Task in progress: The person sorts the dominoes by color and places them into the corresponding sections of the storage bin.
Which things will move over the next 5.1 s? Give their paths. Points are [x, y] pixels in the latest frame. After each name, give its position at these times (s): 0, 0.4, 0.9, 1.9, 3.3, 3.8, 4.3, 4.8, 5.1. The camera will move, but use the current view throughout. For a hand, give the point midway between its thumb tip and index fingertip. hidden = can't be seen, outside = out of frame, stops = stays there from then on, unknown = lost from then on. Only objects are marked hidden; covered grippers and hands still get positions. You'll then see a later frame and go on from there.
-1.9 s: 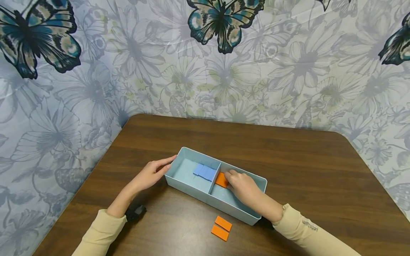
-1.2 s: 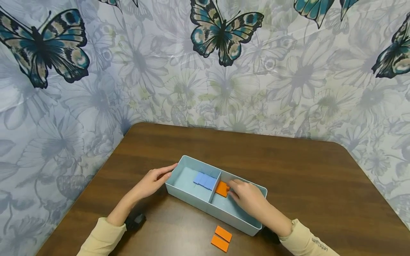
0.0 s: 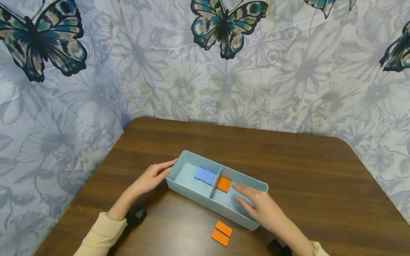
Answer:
orange domino: [224, 228] [224, 228] hidden hidden [224, 233] [223, 232] [222, 232] [223, 222] [228, 208]
right hand: [234, 194] [229, 207] [224, 233] [221, 236] [220, 234] [219, 233] [219, 234] [220, 223] [226, 210]

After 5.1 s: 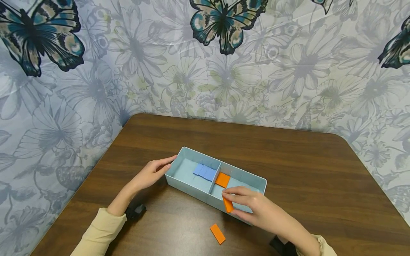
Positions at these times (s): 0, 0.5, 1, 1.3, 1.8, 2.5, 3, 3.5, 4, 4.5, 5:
orange domino: [228, 203] [232, 192] [233, 185] [234, 186] [232, 189] [231, 188] [231, 186] stops
right hand: [225, 205] [231, 194] [232, 186] [231, 187] [231, 191] [231, 191] [232, 199] [231, 196] [231, 197] stops

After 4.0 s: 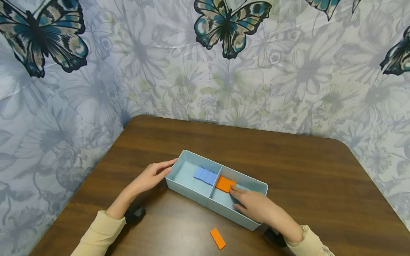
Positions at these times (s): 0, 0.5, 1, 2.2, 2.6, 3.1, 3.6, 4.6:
right hand: [232, 201] [232, 200] [230, 202] [212, 239] [214, 241] [215, 241] [214, 242] [216, 245]

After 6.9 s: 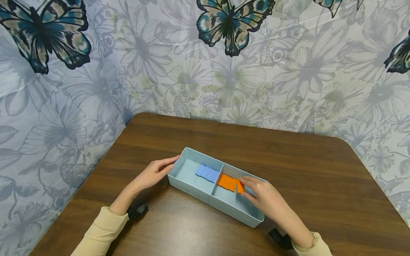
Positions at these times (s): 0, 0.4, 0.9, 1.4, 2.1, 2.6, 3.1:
right hand: [241, 188] [241, 190] [239, 194] [239, 196] [238, 201] stops

